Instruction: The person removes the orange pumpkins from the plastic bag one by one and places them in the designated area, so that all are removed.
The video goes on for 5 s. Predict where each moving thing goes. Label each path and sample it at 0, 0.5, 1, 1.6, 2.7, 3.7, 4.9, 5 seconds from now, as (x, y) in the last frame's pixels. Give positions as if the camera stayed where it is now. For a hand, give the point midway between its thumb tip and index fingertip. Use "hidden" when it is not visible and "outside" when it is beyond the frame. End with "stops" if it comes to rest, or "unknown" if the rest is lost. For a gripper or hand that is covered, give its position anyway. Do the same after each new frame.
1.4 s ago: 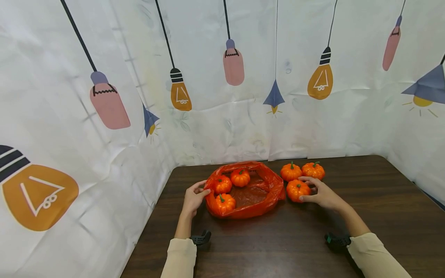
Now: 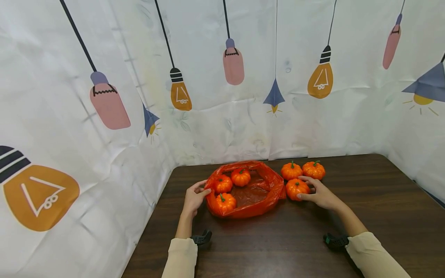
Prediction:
right hand: (293, 188) (294, 187) (294, 187) (297, 177) (244, 189) (223, 197) stops

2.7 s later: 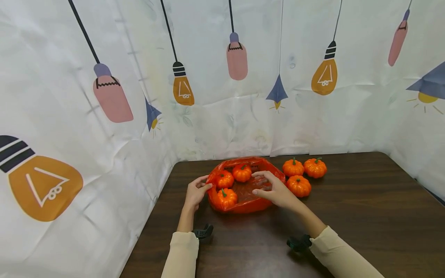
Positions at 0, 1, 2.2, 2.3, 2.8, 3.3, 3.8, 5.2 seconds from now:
small orange pumpkin: (227, 198) (227, 198) (229, 196) (229, 195) (233, 189) (239, 185) (245, 185) (263, 187)
right hand: (246, 185) (225, 192) (223, 196) (224, 195) (229, 187) (234, 183) (242, 183) (261, 186)

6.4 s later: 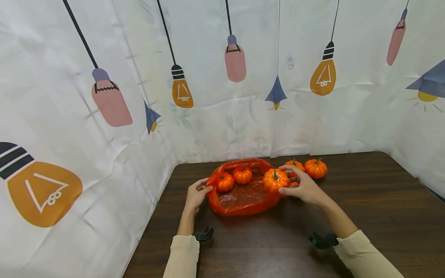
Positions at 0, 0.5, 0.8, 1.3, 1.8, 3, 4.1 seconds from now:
small orange pumpkin: (276, 181) (289, 173) (298, 170) (313, 169) (321, 174) (323, 185) (322, 186)
right hand: (274, 179) (288, 172) (298, 169) (313, 167) (321, 173) (323, 183) (322, 184)

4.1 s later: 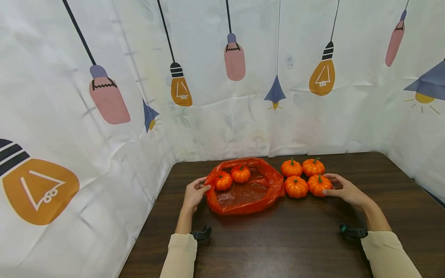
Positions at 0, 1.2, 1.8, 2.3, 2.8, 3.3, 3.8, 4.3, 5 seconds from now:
right hand: (319, 184) (318, 171) (284, 175) (252, 183) (238, 178) (236, 174) (235, 175) (238, 175) (239, 174)

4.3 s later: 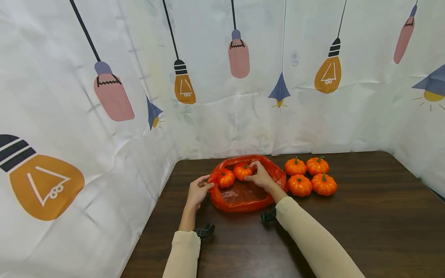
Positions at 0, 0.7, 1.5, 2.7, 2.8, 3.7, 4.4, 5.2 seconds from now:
small orange pumpkin: (243, 171) (245, 175) (251, 174) (267, 178) (268, 178) (286, 186) (300, 197) (306, 203)
right hand: (241, 173) (242, 173) (249, 173) (265, 178) (267, 178) (287, 186) (301, 197) (307, 203)

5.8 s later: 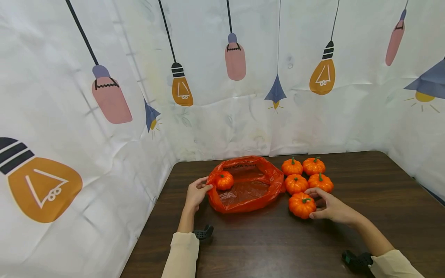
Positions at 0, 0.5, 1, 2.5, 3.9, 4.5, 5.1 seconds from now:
small orange pumpkin: (225, 181) (225, 181) (225, 181) (225, 181) (225, 181) (229, 181) (236, 181)
right hand: (303, 205) (304, 205) (304, 204) (223, 180) (219, 181) (225, 181) (231, 180)

